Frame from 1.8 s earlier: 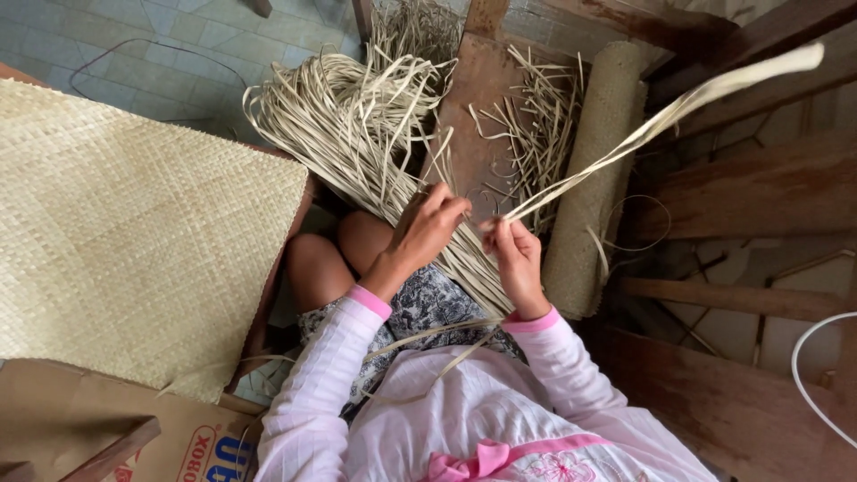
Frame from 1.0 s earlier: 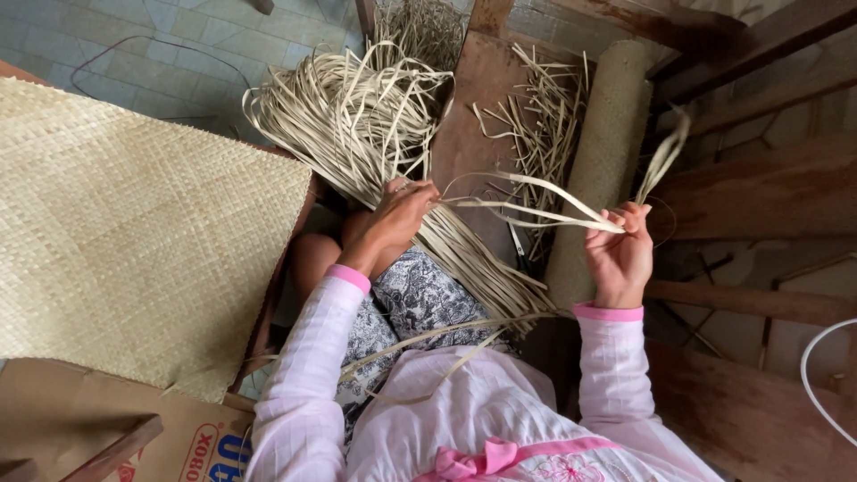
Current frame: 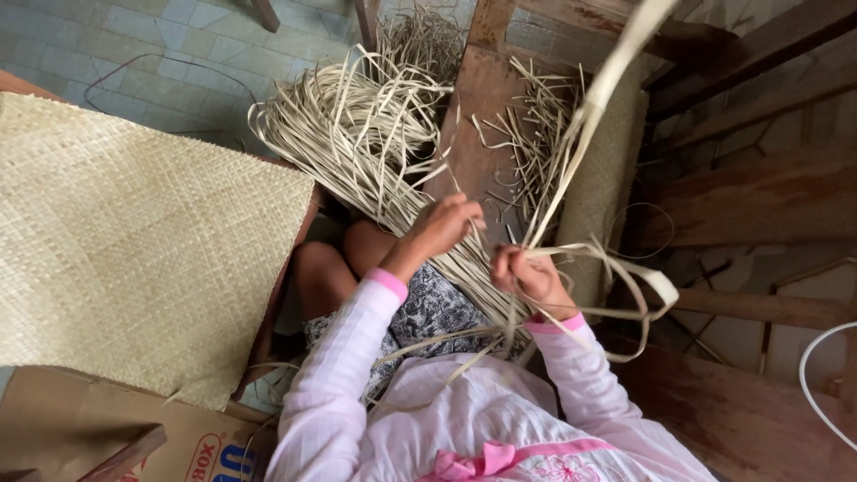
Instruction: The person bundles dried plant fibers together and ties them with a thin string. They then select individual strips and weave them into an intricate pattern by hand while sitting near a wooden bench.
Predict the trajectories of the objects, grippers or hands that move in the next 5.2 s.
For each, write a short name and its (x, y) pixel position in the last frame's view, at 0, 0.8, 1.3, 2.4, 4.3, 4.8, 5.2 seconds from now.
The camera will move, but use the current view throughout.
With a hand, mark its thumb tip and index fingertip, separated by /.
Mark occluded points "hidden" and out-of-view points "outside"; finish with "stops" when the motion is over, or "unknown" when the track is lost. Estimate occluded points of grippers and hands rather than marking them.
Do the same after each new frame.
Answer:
long split dried leaf strip: (569, 250) (573, 229) (579, 261) (443, 291) (438, 298) (414, 354) (434, 358)
left hand: (476, 227)/(477, 224) (519, 226)/(509, 218) (493, 218)/(478, 226) unknown
right hand: (524, 253)/(502, 274) (493, 238)/(520, 190) (545, 274)/(521, 297) (555, 204)/(542, 214) (596, 239)/(582, 237) (528, 315)/(520, 332) (555, 333)/(534, 365)

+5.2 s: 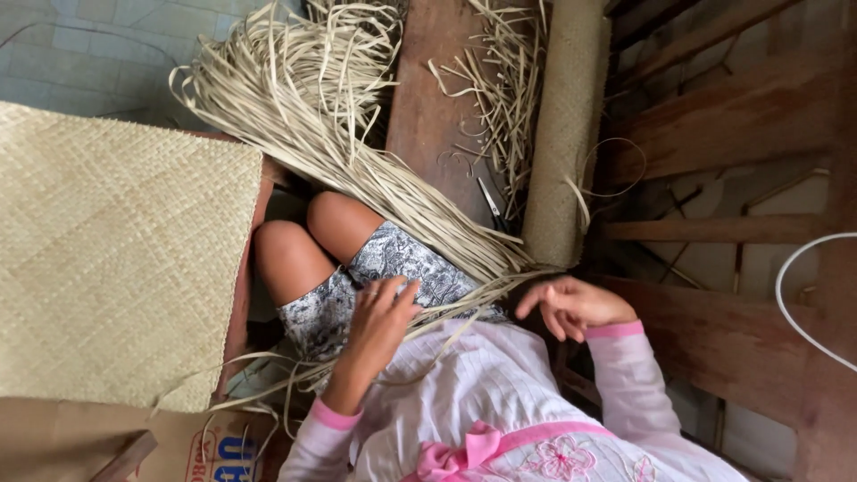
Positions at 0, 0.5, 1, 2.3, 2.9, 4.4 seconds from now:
long split dried leaf strip: (418, 320) (398, 334) stops
long split dried leaf strip: hidden hidden (413, 180) (447, 265) (487, 289) (427, 148)
left hand: (417, 309)/(416, 286) (394, 278)/(389, 258) (409, 247)/(408, 229) (462, 208)/(470, 205) (443, 205)/(468, 173) (382, 127)/(386, 126)
right hand: (538, 278)/(519, 312) (474, 251)/(475, 243) (482, 216)/(477, 208) (519, 192)/(516, 204) (476, 217)/(482, 239) (406, 161)/(404, 121)

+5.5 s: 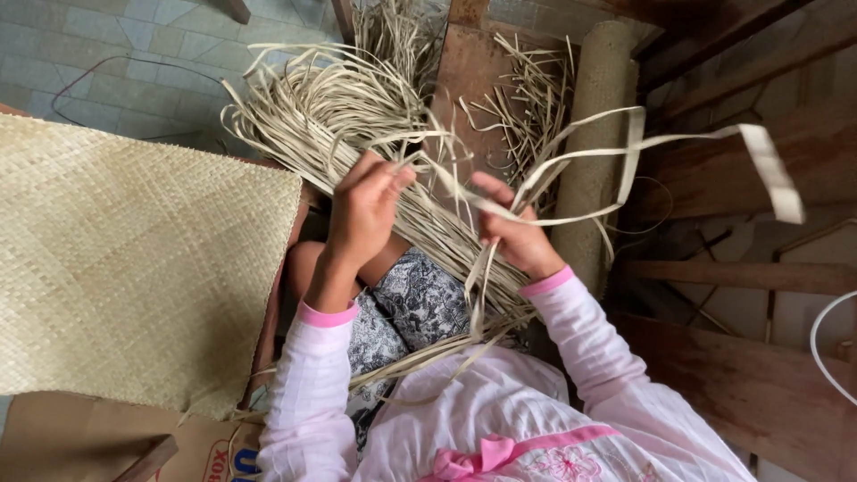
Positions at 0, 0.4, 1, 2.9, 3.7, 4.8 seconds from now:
long split dried leaf strip: (516, 201) (466, 217) (469, 237) (390, 366) (434, 348) (484, 327)
left hand: (411, 183)/(411, 191) (459, 256)/(452, 258) (409, 217)/(414, 206) (268, 431)/(258, 460) outside/(166, 455) (483, 304)/(486, 296)
right hand: (481, 217)/(477, 174) (440, 199)/(423, 210) (458, 199)/(452, 208) (479, 242)/(496, 236) (675, 181)/(660, 169) (485, 297)/(484, 291)

